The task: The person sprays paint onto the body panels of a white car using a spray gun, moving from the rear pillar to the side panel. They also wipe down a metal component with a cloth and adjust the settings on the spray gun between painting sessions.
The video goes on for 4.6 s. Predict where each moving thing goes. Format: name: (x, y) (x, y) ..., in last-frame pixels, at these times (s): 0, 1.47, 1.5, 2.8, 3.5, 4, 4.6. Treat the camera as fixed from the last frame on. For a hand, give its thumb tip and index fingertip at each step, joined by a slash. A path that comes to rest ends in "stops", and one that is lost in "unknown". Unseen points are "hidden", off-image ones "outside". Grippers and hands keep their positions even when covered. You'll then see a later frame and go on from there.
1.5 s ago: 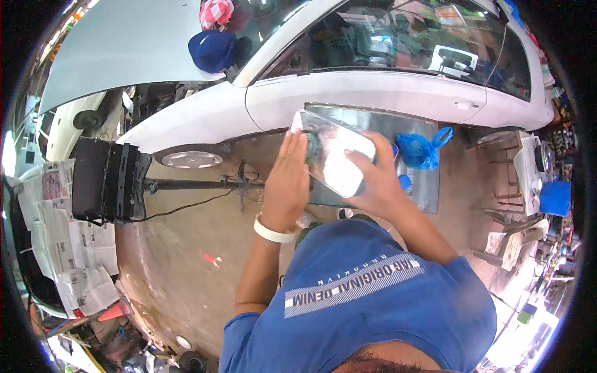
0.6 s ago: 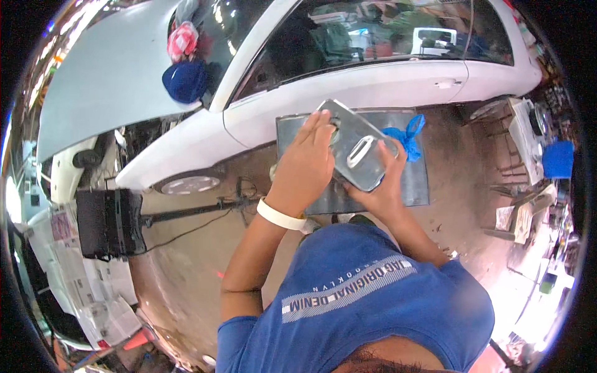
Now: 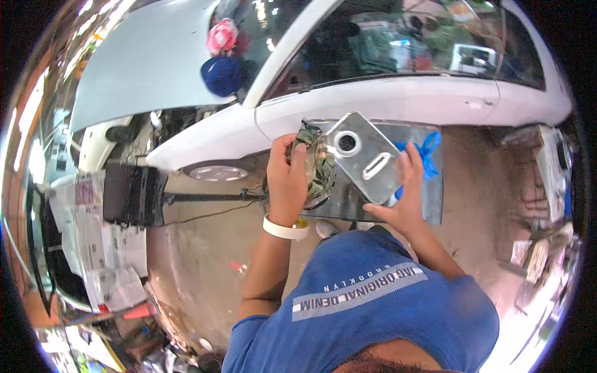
rectangular metal can with blue label: (367, 159) (226, 277) (226, 277) hidden hidden hidden hidden
patterned cloth rag: (315, 166) (220, 324) (220, 323) (122, 199) (125, 153) (124, 131) (122, 122)
paint spray gun with gray cup: hidden hidden hidden (129, 161) (129, 161) (129, 161) (136, 171)
red air hose: hidden (189, 142) (189, 142) (189, 142) (189, 142) (189, 142) (143, 140)
left hand: (303, 148)/(301, 139) (215, 323)/(211, 319) (215, 323)/(212, 319) (114, 213)/(123, 203) (113, 163)/(120, 162) (122, 158)/(129, 160) (137, 168)/(142, 168)
right hand: (367, 207)/(404, 151) (214, 322)/(212, 315) (213, 322)/(211, 315) (124, 201)/(122, 201) (124, 149)/(126, 149) (123, 127)/(126, 123) (124, 122)/(126, 122)

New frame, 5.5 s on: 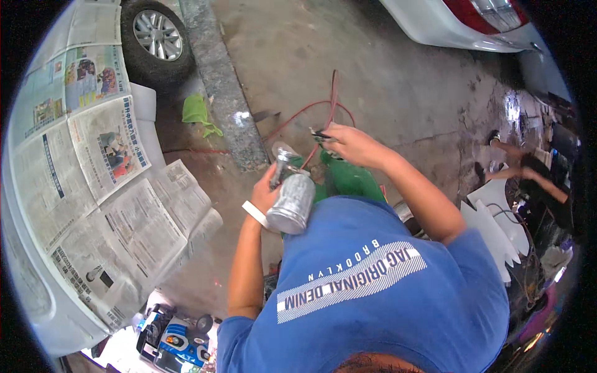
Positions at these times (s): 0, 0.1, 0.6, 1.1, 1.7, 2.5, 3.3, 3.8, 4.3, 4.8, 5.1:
patterned cloth rag: (320, 137) (316, 141) (325, 143) (323, 142) (318, 150) (317, 158) (329, 177) (309, 217) (306, 202) (335, 178) (337, 185)
paint spray gun with gray cup: (288, 185) (305, 193) (324, 185) (324, 185) (321, 192) (320, 191) (247, 250) (263, 263) (286, 240) (308, 208) (319, 208)
red air hose: (331, 107) (337, 107) (340, 104) (336, 109) (334, 114) (334, 114) (359, 108) (359, 116) (355, 122) (349, 106) (337, 110)
left hand: (287, 184)/(275, 164) (301, 187)/(291, 168) (322, 182)/(312, 160) (316, 183)/(312, 159) (312, 189)/(308, 164) (311, 190)/(305, 166) (261, 235)/(258, 197) (280, 245)/(280, 225) (298, 230)/(292, 202) (315, 202)/(310, 173) (322, 203)/(310, 174)
right hand: (328, 145)/(323, 137) (325, 149)/(319, 144) (339, 160)/(336, 156) (337, 157)/(335, 156) (334, 163)/(331, 161) (329, 163)/(322, 162) (325, 139)/(311, 152) (282, 215)/(272, 214) (283, 192)/(281, 181) (314, 168)/(320, 159) (326, 177)/(330, 172)

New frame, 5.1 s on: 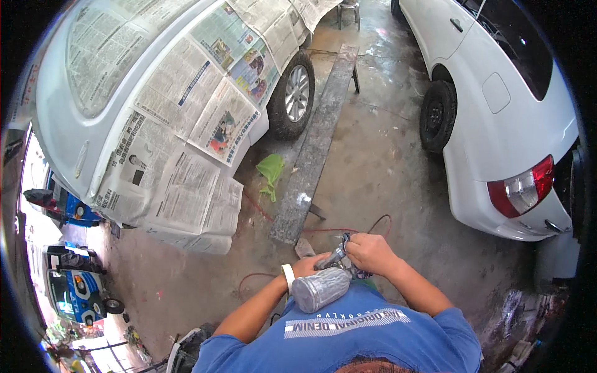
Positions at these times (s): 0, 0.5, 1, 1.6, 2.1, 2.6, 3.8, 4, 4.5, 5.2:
patterned cloth rag: (353, 263) (348, 263) (338, 254) (288, 257) (281, 247) (295, 244) (326, 248) (334, 268) (340, 231) (371, 211)
paint spray gun with gray cup: (326, 278) (324, 283) (299, 283) (268, 284) (259, 283) (262, 282) (292, 287) (293, 281) (307, 263) (347, 212)
red air hose: (378, 224) (375, 225) (383, 228) (390, 239) (389, 242) (390, 240) (392, 229) (392, 229) (399, 217) (326, 179)
left hand: (330, 276)/(333, 255) (326, 280)/(329, 256) (313, 281)/(319, 266) (288, 285)/(294, 271) (276, 280)/(288, 263) (273, 264)/(291, 257) (312, 284)/(316, 269) (314, 278)/(318, 267) (324, 258)/(329, 250) (335, 219)/(325, 192)
right hand: (349, 253)/(354, 252) (346, 256)/(352, 255) (353, 249)/(351, 236) (315, 264)/(312, 258) (312, 257)/(304, 251) (325, 252)/(317, 242) (344, 236)/(340, 227) (349, 246)/(343, 237) (355, 217)/(356, 212) (344, 181)/(343, 186)

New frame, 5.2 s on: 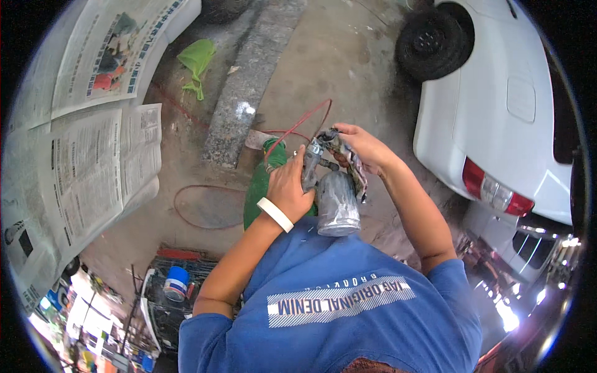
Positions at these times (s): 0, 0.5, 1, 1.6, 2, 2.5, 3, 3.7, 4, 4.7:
patterned cloth rag: (347, 159) (337, 115) (293, 21) (287, 12) stops
paint spray gun with gray cup: (329, 184) (316, 141) (255, 94) outside hidden hidden hidden hidden hidden hidden
red air hose: (300, 122) (258, 110) (289, 72) (192, 188) outside (97, 258) (147, 372) outside outside outside
left hand: (310, 187)/(298, 145) (297, 147)/(277, 108) (263, 88)/(245, 84) outside outside unknown
right hand: (331, 135)/(328, 140) (303, 96)/(297, 95) (301, 0)/outside outside unknown

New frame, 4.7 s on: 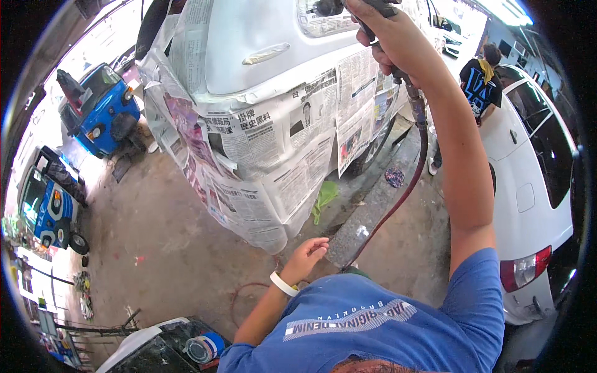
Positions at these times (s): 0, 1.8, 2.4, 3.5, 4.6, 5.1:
paint spray gun with gray cup: (368, 9) (380, 6) (379, 6) outside outside outside
red air hose: (401, 200) (393, 189) (391, 184) (396, 169) (395, 157) (404, 152)
left hand: (324, 251)/(327, 241) (311, 260)/(316, 249) (309, 260)/(313, 248) unknown
right hand: (353, 1)/(353, 22) outside outside outside outside outside

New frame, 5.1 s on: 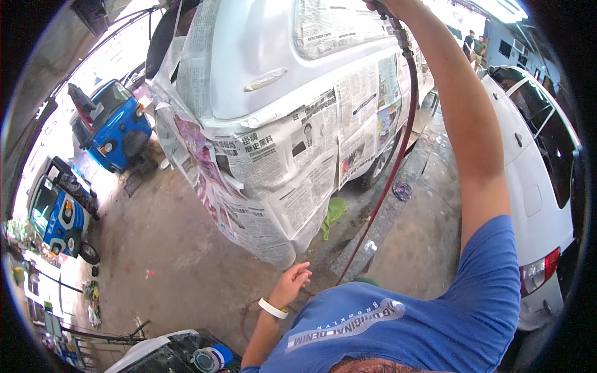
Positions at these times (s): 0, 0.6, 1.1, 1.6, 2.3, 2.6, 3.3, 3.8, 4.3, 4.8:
paint spray gun with gray cup: (384, 11) (391, 20) (359, 19) (396, 35) (305, 82) (206, 100) (153, 103) (363, 206) (453, 278) (491, 284)
red air hose: (396, 168) (421, 168) (430, 182) (447, 192) (377, 244) (332, 280) (283, 296) (311, 318) (360, 280) (416, 312)
left hand: (305, 275)/(309, 265) (323, 272)/(324, 263) (335, 274)/(336, 265) (348, 276)/(346, 267) (333, 291)/(338, 280) (298, 298)/(305, 288) (290, 310)/(301, 300) (299, 292)/(309, 278) (443, 310)/(458, 301) (496, 306)/(495, 303)
right hand: outside outside/(352, 0) (358, 26)/(357, 27) (397, 57)/(398, 62) (312, 133)/(325, 114) (209, 146)/(233, 125) (149, 122)/(153, 96) (322, 258)/(324, 246) (432, 310)/(430, 306) (474, 308)/(470, 309)

